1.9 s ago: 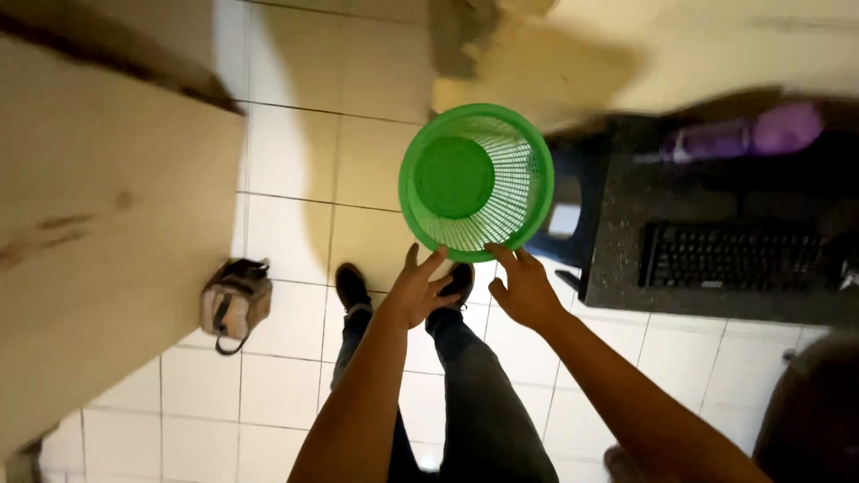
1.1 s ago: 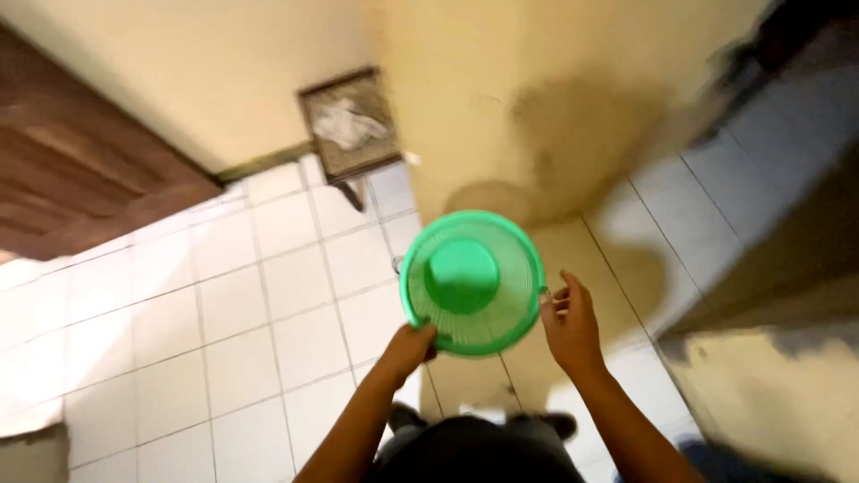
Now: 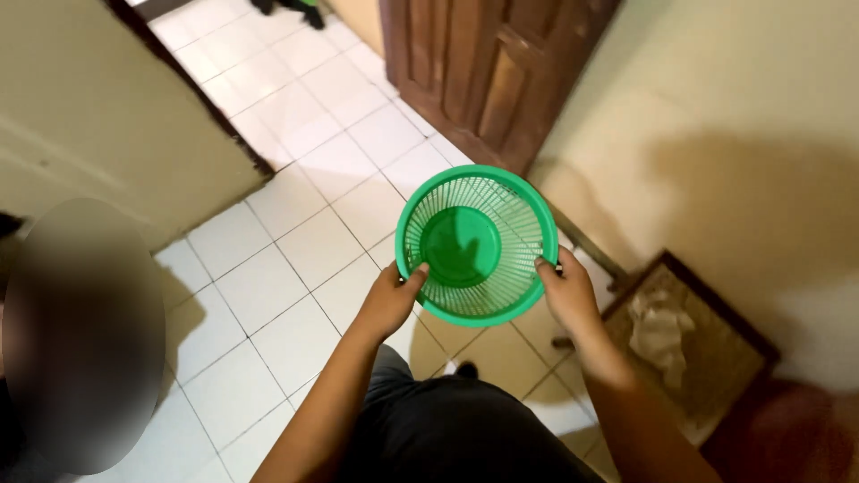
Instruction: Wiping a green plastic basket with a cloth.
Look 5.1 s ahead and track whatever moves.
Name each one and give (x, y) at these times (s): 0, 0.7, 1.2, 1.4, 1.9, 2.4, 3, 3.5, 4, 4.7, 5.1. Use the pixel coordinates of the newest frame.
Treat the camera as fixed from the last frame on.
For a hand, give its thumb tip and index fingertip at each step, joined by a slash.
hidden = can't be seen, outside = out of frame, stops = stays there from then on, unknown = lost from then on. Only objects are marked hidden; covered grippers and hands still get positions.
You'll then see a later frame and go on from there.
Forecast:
green plastic basket: (474, 246) (338, 74) outside outside outside outside outside outside outside outside outside
left hand: (425, 267)/(421, 267) (289, 87)/(296, 100) outside outside outside outside outside outside outside outside outside
right hand: (537, 261)/(537, 249) (389, 66)/(389, 70) outside outside outside outside outside outside outside outside outside

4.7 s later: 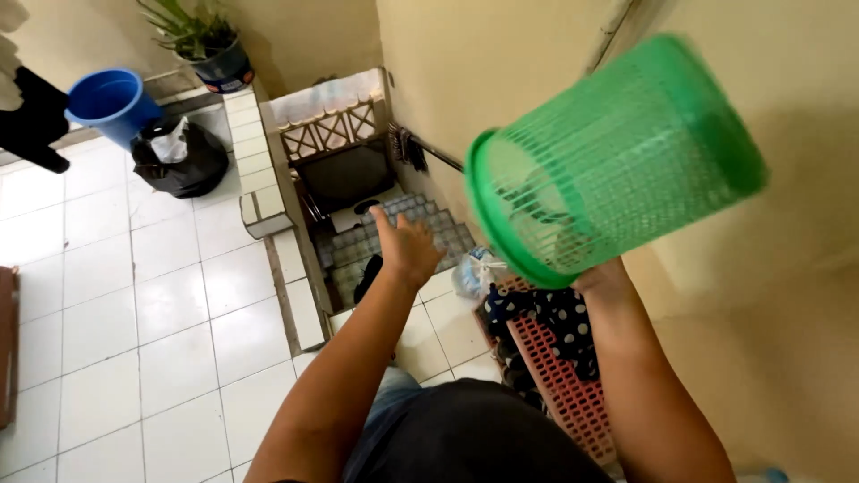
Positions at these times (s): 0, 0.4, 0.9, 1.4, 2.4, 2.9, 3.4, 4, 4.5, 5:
green plastic basket: (611, 164) (512, 161) (513, 134) (515, 148) (474, 129) (478, 150) (491, 141) (447, 126) (449, 179) (453, 163)
left hand: (368, 206)/(401, 207) (383, 150)/(420, 164) (387, 103)/(436, 126) (417, 109)/(451, 134) (440, 131)/(455, 141) (408, 136)/(424, 151) (413, 146)/(427, 160) (433, 115)/(422, 117) (387, 138)/(392, 152) (398, 131)/(398, 148)
right hand: (556, 220)/(536, 221) (539, 179)/(525, 180) (520, 138)/(499, 138) (535, 180)/(524, 172) (584, 136)/(527, 135) (592, 125)/(596, 128) (568, 130)/(559, 127) (476, 120)/(496, 96) (591, 88)/(593, 81) (537, 119)/(552, 104)

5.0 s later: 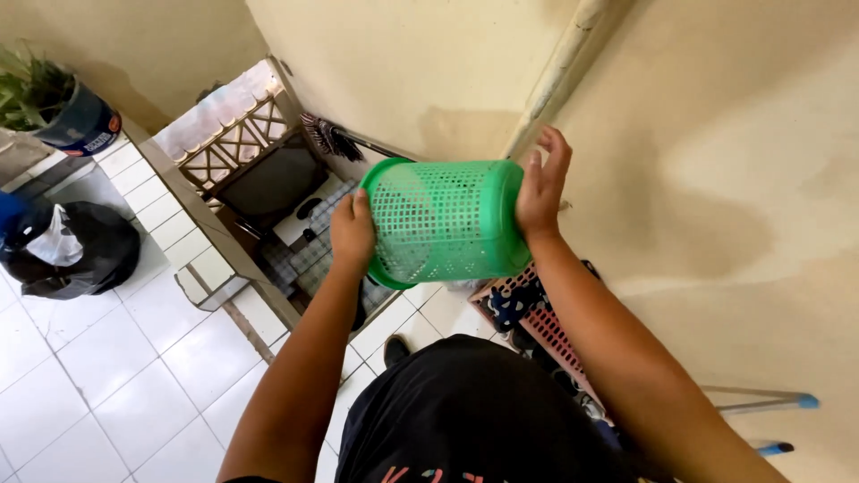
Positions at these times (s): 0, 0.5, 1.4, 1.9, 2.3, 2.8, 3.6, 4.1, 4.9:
green plastic basket: (443, 221) (445, 225) (454, 192) (502, 171) (475, 227) (484, 295) (452, 320) (446, 285) (460, 225)
navy polka-dot cloth: (526, 298) (526, 298) (526, 298) (526, 298) (526, 298) (526, 298) (565, 254) (642, 230) (514, 263)
left hand: (361, 196)/(365, 210) (374, 185)/(372, 200) (386, 227)/(411, 221) (382, 194)/(386, 205) (458, 280)/(421, 229) (463, 320)/(436, 305) (442, 343)/(419, 345) (428, 311)/(405, 300) (425, 272)/(432, 267)
right hand: (533, 159)/(542, 133) (559, 158)/(570, 132) (512, 233)/(482, 233) (562, 208)/(538, 207) (529, 219)/(506, 218) (565, 327)/(558, 333) (531, 320)/(539, 306) (691, 273)/(711, 247) (553, 297)/(570, 275)

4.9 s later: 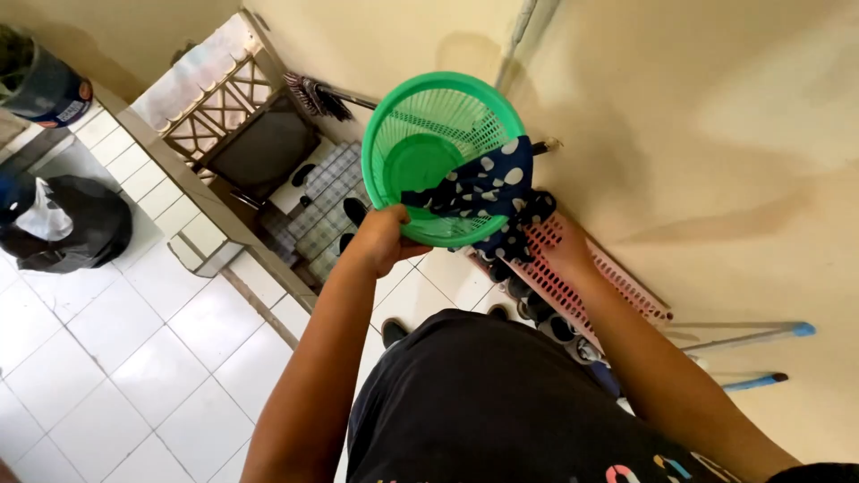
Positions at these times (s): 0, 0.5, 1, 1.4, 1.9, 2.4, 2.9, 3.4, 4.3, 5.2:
green plastic basket: (440, 161) (440, 132) (422, 198) (404, 158) (398, 192) (433, 185) (440, 175) (444, 180) (428, 184) (455, 161)
navy polka-dot cloth: (490, 188) (491, 173) (473, 182) (446, 190) (441, 211) (414, 200) (420, 178) (412, 177) (420, 197) (419, 156)
left hand: (406, 212)/(414, 208) (391, 196)/(408, 193) (400, 235)/(408, 235) (375, 221)/(393, 219) (377, 237)/(371, 225) (401, 238)/(370, 210) (398, 232)/(405, 225) (400, 233)/(392, 205) (386, 237)/(394, 227) (405, 213)/(406, 199)
right hand: (543, 236)/(561, 213) (519, 224)/(518, 218) (493, 138)/(491, 119) (493, 214)/(511, 161) (498, 193)/(496, 175) (436, 212)/(432, 209) (431, 212)/(428, 209) (431, 217)/(424, 171) (476, 211)/(469, 206) (448, 97)/(435, 105)

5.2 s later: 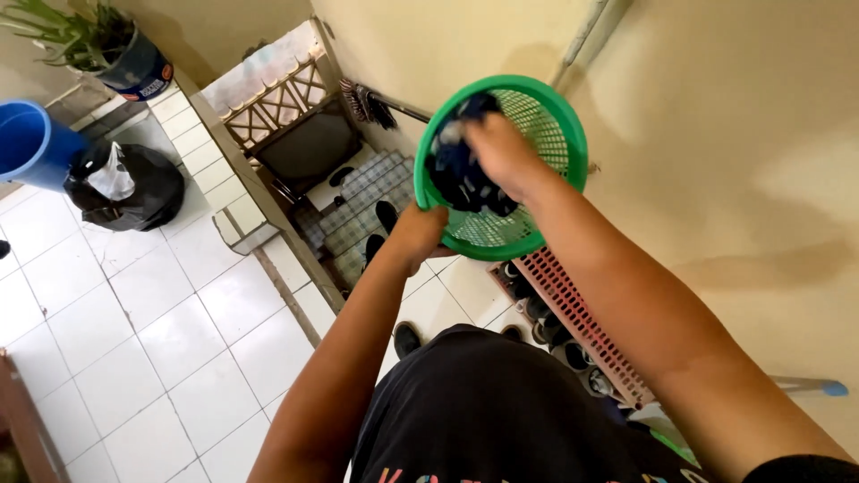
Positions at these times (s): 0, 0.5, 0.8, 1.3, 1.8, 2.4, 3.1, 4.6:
green plastic basket: (498, 168) (472, 160) (488, 186) (466, 156) (477, 146) (504, 173) (478, 166) (459, 155)
navy polka-dot cloth: (464, 161) (468, 176) (455, 167) (452, 175) (456, 156) (459, 172) (452, 159) (444, 172)
left hand: (444, 209)/(447, 198) (421, 209)/(428, 205) (438, 220)/(449, 216) (418, 204)/(418, 187) (432, 194)/(433, 180) (451, 217)/(450, 199) (421, 206)/(408, 164) (407, 205)/(402, 182)
right hand: (500, 108)/(487, 114) (516, 180)/(519, 180) (461, 126)/(447, 101) (508, 192)/(515, 188) (464, 215)/(445, 178) (464, 136)/(451, 133) (501, 160)/(496, 154) (500, 215)/(497, 215)

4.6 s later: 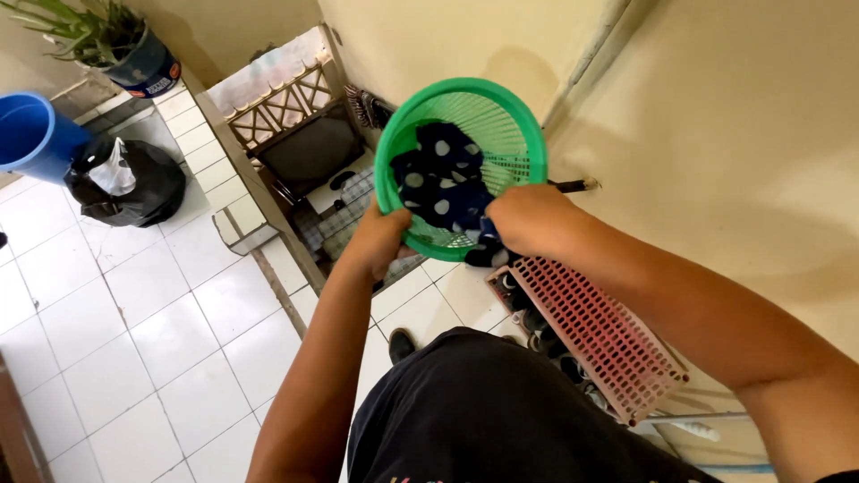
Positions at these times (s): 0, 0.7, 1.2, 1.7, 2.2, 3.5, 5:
green plastic basket: (460, 169) (481, 180) (431, 125) (480, 196) (435, 158) (439, 160) (421, 127)
navy polka-dot cloth: (446, 185) (469, 159) (451, 138) (460, 162) (468, 146) stops
left hand: (407, 216)/(403, 193) (428, 216)/(415, 174) (414, 186)/(370, 177) (418, 166)/(416, 132) (385, 163)/(349, 137) (383, 190)/(356, 171) (365, 171)/(353, 164)
right hand: (499, 230)/(496, 230) (487, 109)/(475, 68) (504, 137)/(517, 125) (497, 140)/(478, 106) (507, 149)/(519, 128) (508, 140)/(521, 120) (502, 141)/(514, 132)

